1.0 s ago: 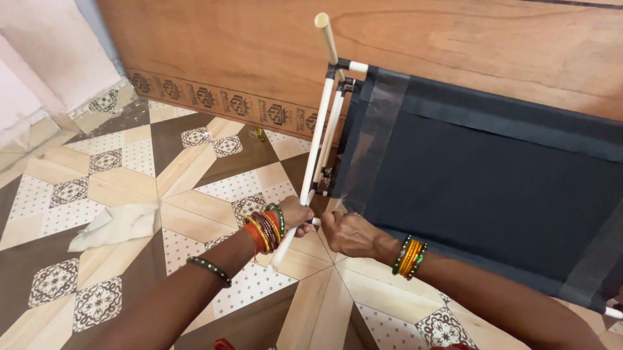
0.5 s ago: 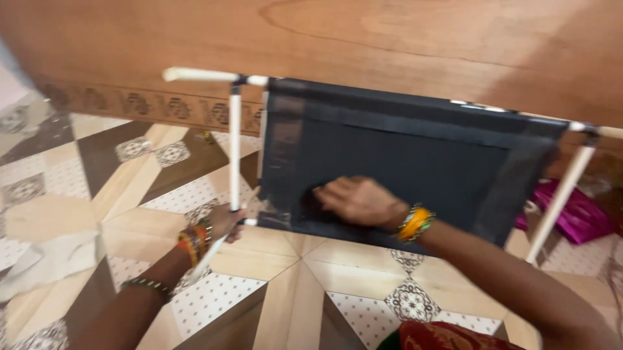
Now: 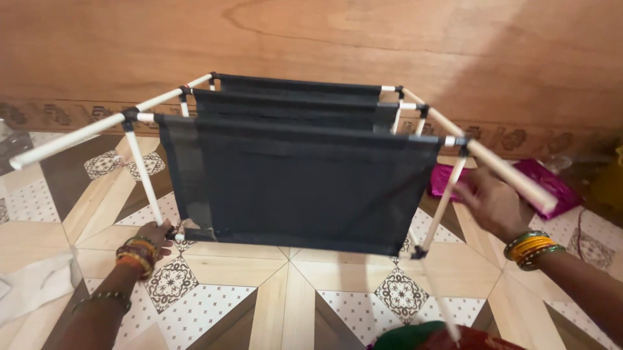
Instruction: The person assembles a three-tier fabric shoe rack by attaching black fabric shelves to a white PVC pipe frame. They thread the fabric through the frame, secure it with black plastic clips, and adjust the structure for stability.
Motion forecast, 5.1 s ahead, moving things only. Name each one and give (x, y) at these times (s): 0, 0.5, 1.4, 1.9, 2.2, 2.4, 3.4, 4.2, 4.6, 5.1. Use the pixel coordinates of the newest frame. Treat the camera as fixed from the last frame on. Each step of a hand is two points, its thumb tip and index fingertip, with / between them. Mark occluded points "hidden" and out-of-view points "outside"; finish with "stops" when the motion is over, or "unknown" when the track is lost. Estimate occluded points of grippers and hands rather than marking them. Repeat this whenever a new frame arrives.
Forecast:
black fabric shoe rack with white pipe frame: (297, 160) (273, 169) (244, 170) (243, 172) (239, 172) (239, 171) (231, 148) (228, 141) (239, 149) (238, 172)
left hand: (171, 222)/(171, 231) (161, 219)/(151, 229) (342, 194)/(339, 189) (338, 197)/(333, 192) (346, 202)/(330, 194) (342, 203)/(344, 183) (332, 227)/(330, 225) (341, 219)/(340, 221) (344, 221)/(343, 224) (338, 257)/(338, 256)
right hand: (449, 190)/(461, 183) (415, 170)/(419, 148) (353, 203)/(353, 174) (344, 205)/(358, 165) (342, 205)/(355, 165) (350, 201)/(362, 156) (337, 162)/(340, 179) (347, 200)/(353, 209) (369, 174)/(355, 175) (354, 126)/(353, 135)

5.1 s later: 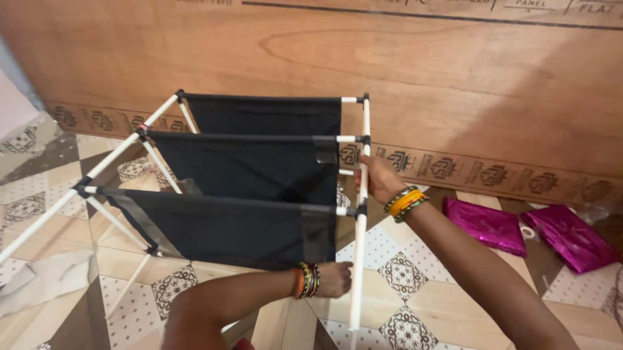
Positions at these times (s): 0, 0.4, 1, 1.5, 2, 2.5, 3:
black fabric shoe rack with white pipe frame: (243, 190) (252, 204) (255, 202) (252, 137) (271, 132) (259, 140) (253, 141)
left hand: (334, 287)/(335, 286) (271, 248)/(257, 240) (127, 163)/(108, 178) (45, 145)/(72, 163) (100, 194)/(142, 206) (114, 214)/(134, 234) (376, 212)/(372, 197)
right hand: (358, 155)/(357, 164) (370, 173)/(365, 194) (367, 164)/(366, 176) (404, 110)/(403, 124) (454, 129)/(438, 146) (429, 156)/(413, 175) (419, 162)/(405, 176)

